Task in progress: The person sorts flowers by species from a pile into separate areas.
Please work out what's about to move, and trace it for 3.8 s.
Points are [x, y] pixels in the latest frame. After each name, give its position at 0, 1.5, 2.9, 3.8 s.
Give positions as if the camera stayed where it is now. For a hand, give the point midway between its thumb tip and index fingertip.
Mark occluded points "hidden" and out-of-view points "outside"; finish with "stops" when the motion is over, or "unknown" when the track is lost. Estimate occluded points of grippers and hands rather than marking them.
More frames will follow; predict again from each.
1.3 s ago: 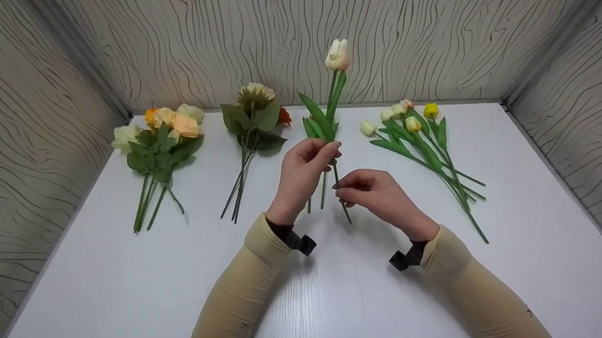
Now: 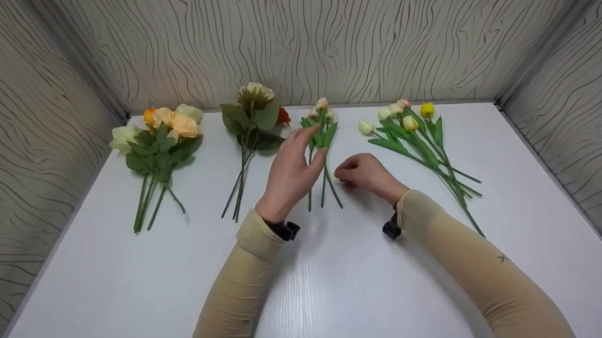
bright yellow tulip: [440, 150] [402, 118] [332, 113] [310, 153]
left hand: [331, 146] [370, 174] [336, 148] [308, 167]
right hand: [343, 182] [410, 154] [341, 204] [370, 171]

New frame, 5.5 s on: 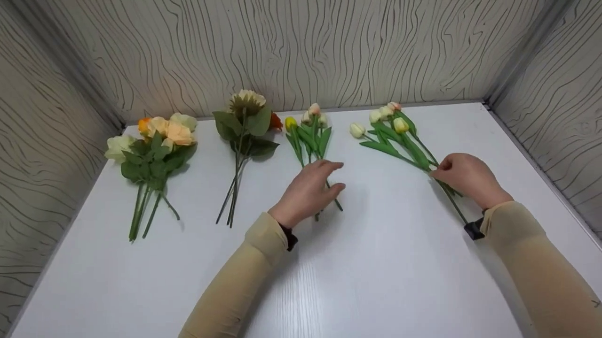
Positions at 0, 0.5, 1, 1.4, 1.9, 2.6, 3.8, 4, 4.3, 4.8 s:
pale yellow tulip: [426, 165] [424, 168] [394, 149] [326, 136] [312, 122] [304, 130] [315, 152] [315, 152] [300, 141] [300, 141]
left hand: [351, 184] [392, 201] [372, 182] [350, 156] [336, 148] [322, 155] [311, 167] [312, 165] [338, 168] [401, 212]
right hand: [441, 184] [448, 203] [420, 186] [361, 184] [346, 203] [349, 197] [378, 190] [379, 192] [408, 179] [449, 174]

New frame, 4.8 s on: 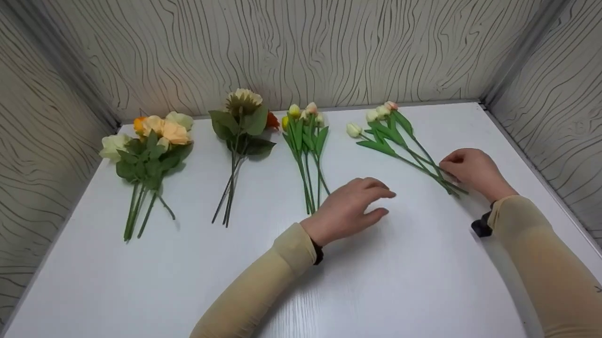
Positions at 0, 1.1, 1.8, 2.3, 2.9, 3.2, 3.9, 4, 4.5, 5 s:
white tulip: [395, 156] [371, 133] [319, 124] [331, 103] [372, 137] [363, 137] [330, 148] [330, 149] [332, 148] [335, 146]
left hand: [397, 212] [371, 181] [337, 151] [345, 158] [368, 189] [349, 173] [327, 149] [329, 150] [333, 155] [337, 159]
right hand: [445, 174] [407, 177] [349, 195] [346, 203] [372, 167] [362, 163] [338, 163] [338, 163] [340, 164] [354, 157]

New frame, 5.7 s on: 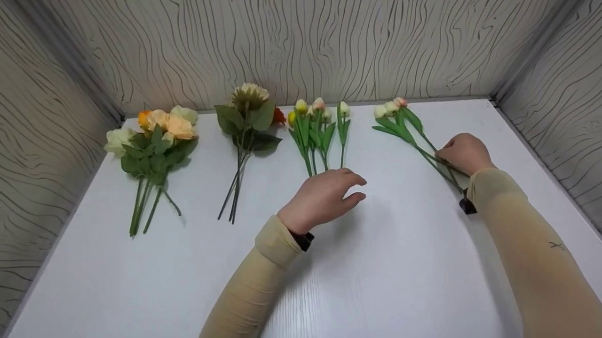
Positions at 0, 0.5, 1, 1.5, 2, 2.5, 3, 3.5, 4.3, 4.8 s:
pink and cream tulip: [423, 135] [432, 128] [352, 134] [336, 134] [322, 123] [332, 129] [335, 139] [329, 142] [323, 141] [323, 141]
left hand: [371, 200] [367, 189] [356, 161] [347, 155] [334, 147] [339, 155] [339, 159] [340, 165] [362, 181] [384, 212]
right hand: [447, 164] [446, 155] [377, 175] [354, 193] [344, 209] [360, 192] [406, 170] [409, 168] [454, 155] [455, 178]

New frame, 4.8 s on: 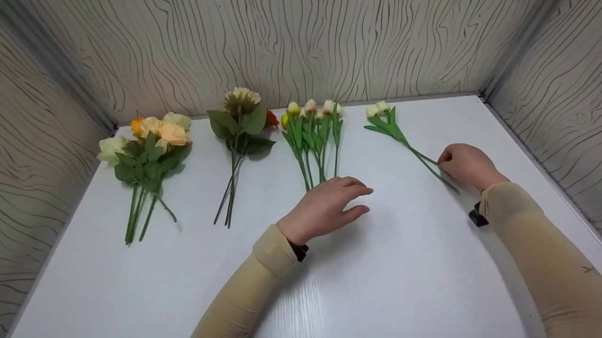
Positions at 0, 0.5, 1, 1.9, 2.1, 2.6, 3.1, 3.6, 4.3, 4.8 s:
white tulip: [406, 143] [404, 141] [404, 139] [309, 136] [313, 137] [313, 130] [312, 129] [314, 137] [314, 147] [315, 146]
left hand: [377, 210] [373, 209] [370, 206] [333, 155] [335, 159] [328, 151] [328, 157] [323, 157] [322, 157] [354, 175]
right hand: [447, 174] [443, 171] [439, 170] [357, 191] [352, 199] [345, 212] [351, 204] [392, 165] [402, 158] [437, 160]

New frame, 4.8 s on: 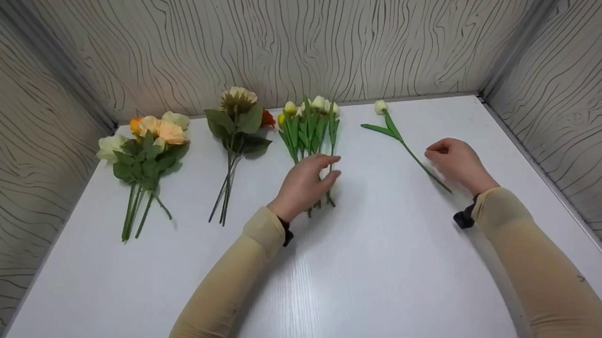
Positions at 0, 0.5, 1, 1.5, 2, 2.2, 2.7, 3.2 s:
white tulip: [403, 143] [402, 143] [401, 141] [401, 141] [377, 122] [352, 117] [327, 116] [314, 120]
left hand: [348, 175] [399, 212] [400, 216] [396, 214] [369, 177] [350, 159] [343, 156] [332, 155]
right hand: [432, 160] [445, 185] [448, 187] [436, 190] [400, 184] [373, 187] [346, 194] [344, 193]

